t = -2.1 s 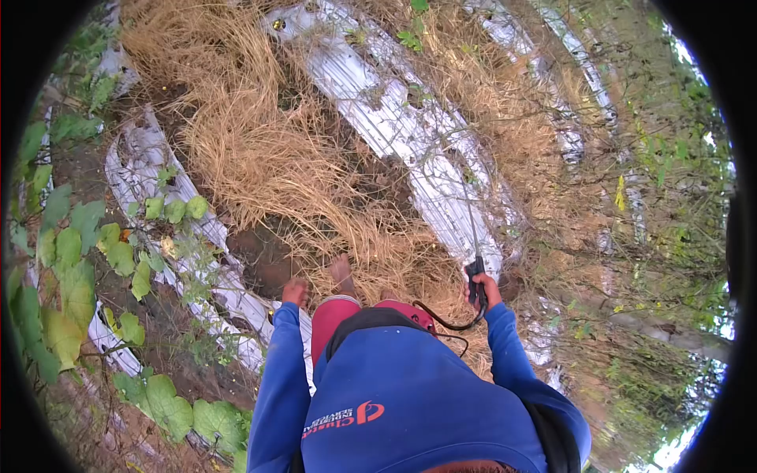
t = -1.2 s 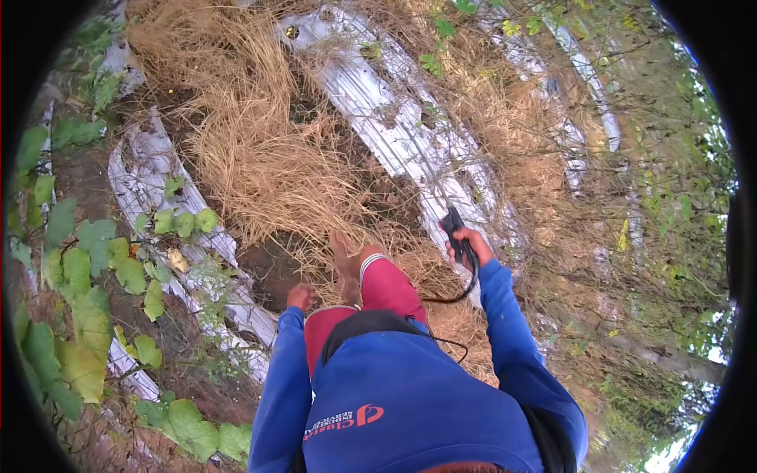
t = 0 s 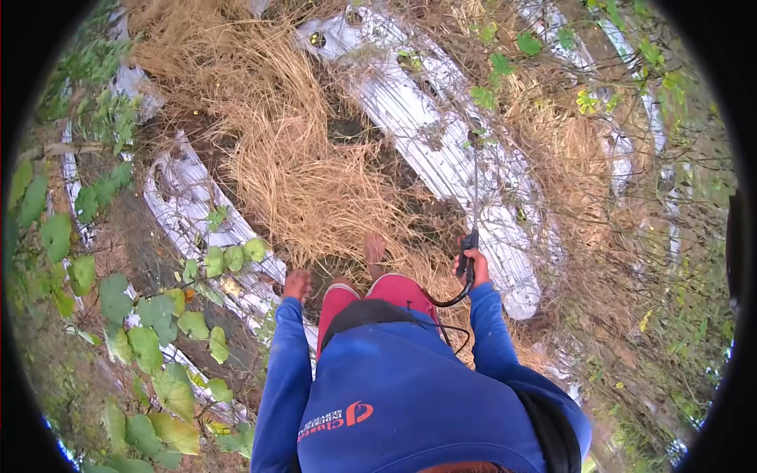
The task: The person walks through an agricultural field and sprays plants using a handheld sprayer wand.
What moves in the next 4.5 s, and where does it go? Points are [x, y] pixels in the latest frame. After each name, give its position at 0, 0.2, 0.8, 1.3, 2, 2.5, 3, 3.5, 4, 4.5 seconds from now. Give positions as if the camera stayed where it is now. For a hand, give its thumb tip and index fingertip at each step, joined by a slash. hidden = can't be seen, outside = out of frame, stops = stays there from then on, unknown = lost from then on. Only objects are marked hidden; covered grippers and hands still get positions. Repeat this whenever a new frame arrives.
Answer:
sprayer wand with black handle: [472, 239] [471, 238] [465, 242] [444, 260] [382, 184] [370, 163] [370, 152] [364, 148] [346, 138] [298, 75]
left hand: [305, 271]/[307, 274] [301, 272]/[304, 274] [293, 262]/[295, 264] [292, 240]/[294, 244] [267, 224]/[269, 226] [257, 224]/[260, 229] [257, 219]/[261, 222] [256, 214]/[260, 219] [248, 217]/[252, 219] [244, 212]/[248, 215]
right hand: [468, 252]/[461, 243] [467, 252]/[460, 243] [460, 257]/[455, 254] [439, 285]/[436, 272] [381, 215]/[380, 208] [368, 188]/[367, 185] [370, 176]/[368, 177] [363, 171]/[362, 171] [345, 163]/[346, 167] [297, 95]/[299, 97]

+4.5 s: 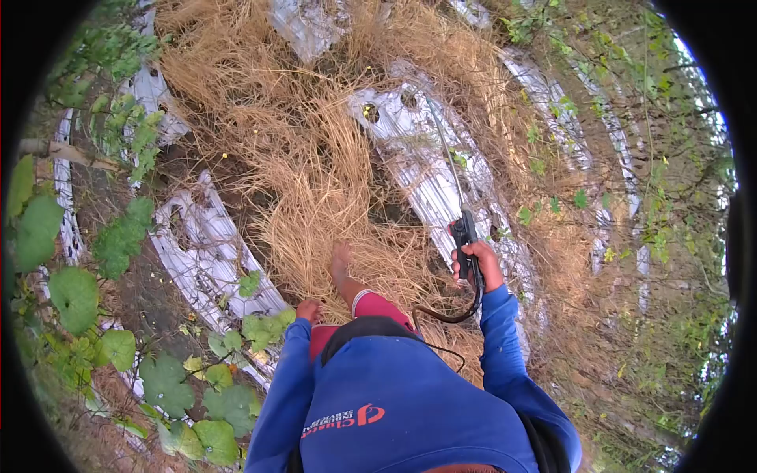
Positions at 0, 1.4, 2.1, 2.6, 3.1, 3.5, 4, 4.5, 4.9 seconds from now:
sprayer wand with black handle: [465, 223] [430, 165] [392, 132] [364, 112] [347, 106] [300, 67] outside outside outside
left hand: [317, 300]/[319, 302] [255, 226]/[258, 231] [253, 202]/[255, 208] [237, 176]/[239, 180] [232, 172]/[234, 177] [226, 170]/[228, 174] [204, 153]/[206, 156] [181, 108]/[185, 112] [176, 93]/[179, 98]
right hand: [468, 247]/[460, 242] [429, 185]/[420, 180] [387, 149]/[385, 150] [355, 125]/[355, 129] [335, 119]/[341, 124] [290, 79]/[296, 83] [276, 4]/[273, 11] outside outside

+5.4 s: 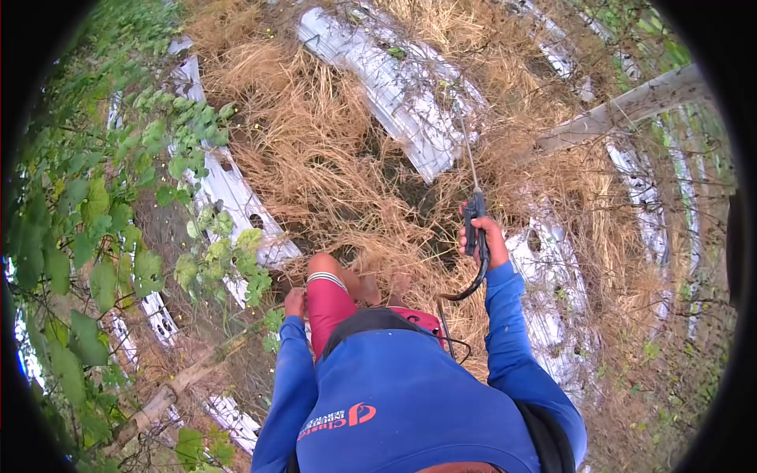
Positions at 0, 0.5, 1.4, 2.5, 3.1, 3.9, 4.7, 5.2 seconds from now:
sprayer wand with black handle: [477, 203] [476, 199] [452, 181] [429, 182] [365, 83] [337, 68] [324, 54] [310, 49]
left hand: [301, 289]/[305, 290] [320, 285]/[323, 287] [323, 266]/[326, 268] [317, 251]/[319, 252] [298, 223]/[300, 226] [269, 210]/[272, 212] [230, 148]/[234, 151] [217, 126]/[220, 130]
right hand: [477, 221]/[469, 221] [476, 217]/[468, 215] [455, 198]/[445, 196] [433, 208]/[430, 204] [370, 90]/[366, 97] [339, 71]/[337, 79] [321, 59]/[320, 67] [299, 56]/[305, 61]

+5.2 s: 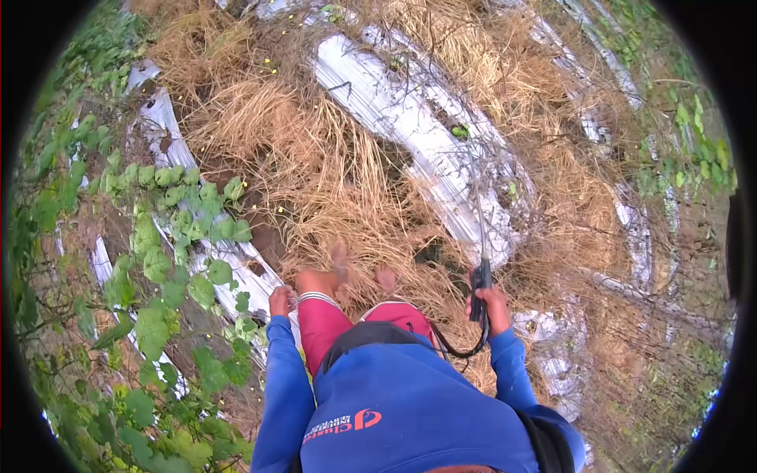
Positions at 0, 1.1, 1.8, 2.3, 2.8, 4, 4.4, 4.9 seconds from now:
sprayer wand with black handle: [484, 270] [339, 104] [329, 95] [320, 82] [315, 82] [270, 62] [289, 60] [249, 26]
left hand: [286, 288]/[288, 289] [245, 219]/[249, 222] [234, 213]/[238, 218] [219, 186]/[223, 190] [199, 169]/[203, 172] [211, 141]/[213, 145] [211, 111]/[211, 113] [211, 110]/[211, 112]
right hand: [482, 293]/[474, 282] [339, 111]/[334, 114] [328, 98]/[324, 102] [317, 86]/[315, 91] [316, 80]/[311, 86] [261, 68]/[265, 72] [278, 66]/[281, 71] [242, 32]/[242, 40]

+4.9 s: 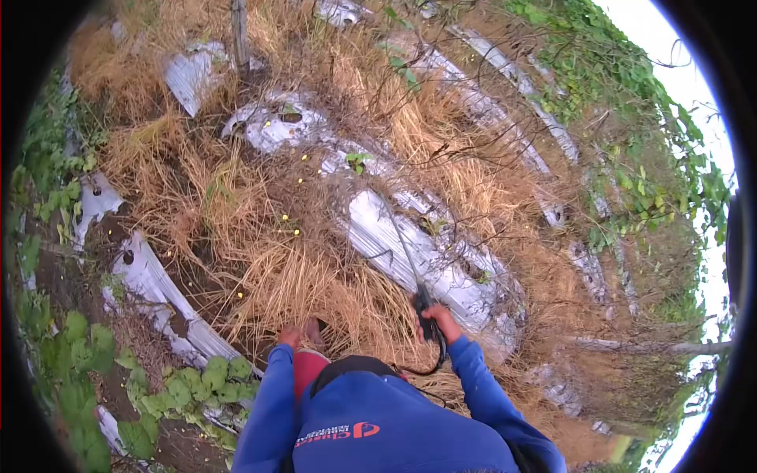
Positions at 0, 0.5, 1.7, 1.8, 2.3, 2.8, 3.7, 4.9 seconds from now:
sprayer wand with black handle: [422, 297] [383, 245] [364, 216] [364, 219] hidden hidden hidden [231, 116]
left hand: [297, 330]/[298, 333] [277, 332]/[279, 335] [241, 193]/[253, 196] [226, 124]/[257, 116] [170, 29]/outside [129, 28]/outside [73, 77]/[89, 55] [169, 245]/[170, 249]
right hand: [427, 313]/[420, 316] [384, 255]/[376, 254] [367, 224]/[361, 227] [367, 223]/[362, 229] [337, 176]/[330, 182] [313, 144]/[303, 151] unknown

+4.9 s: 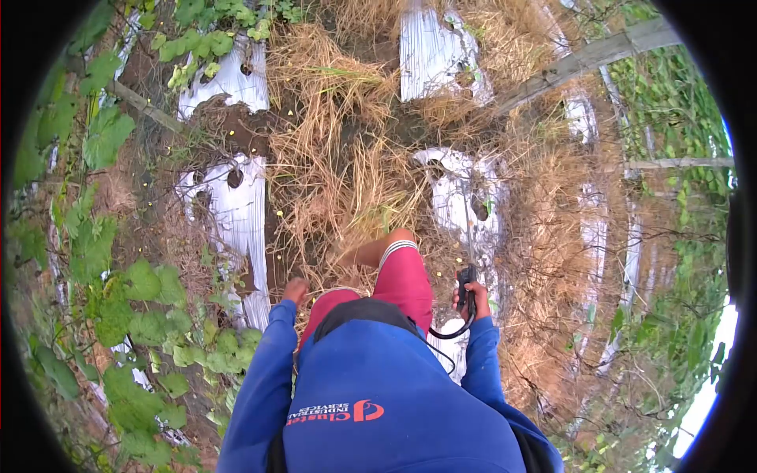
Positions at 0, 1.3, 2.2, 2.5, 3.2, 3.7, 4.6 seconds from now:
sprayer wand with black handle: [468, 274] [468, 74] [440, 38] [432, 26] outside outside outside
left hand: [307, 284]/[305, 288] [284, 116]/[284, 122] [288, 69]/[286, 72] [277, 48]/[277, 53] [285, 42]/[285, 46] [289, 16]/[288, 21] outside
right hand: [470, 284]/[459, 277] [468, 76]/[458, 75] [441, 39]/[434, 41] [433, 26]/[426, 29] outside outside outside

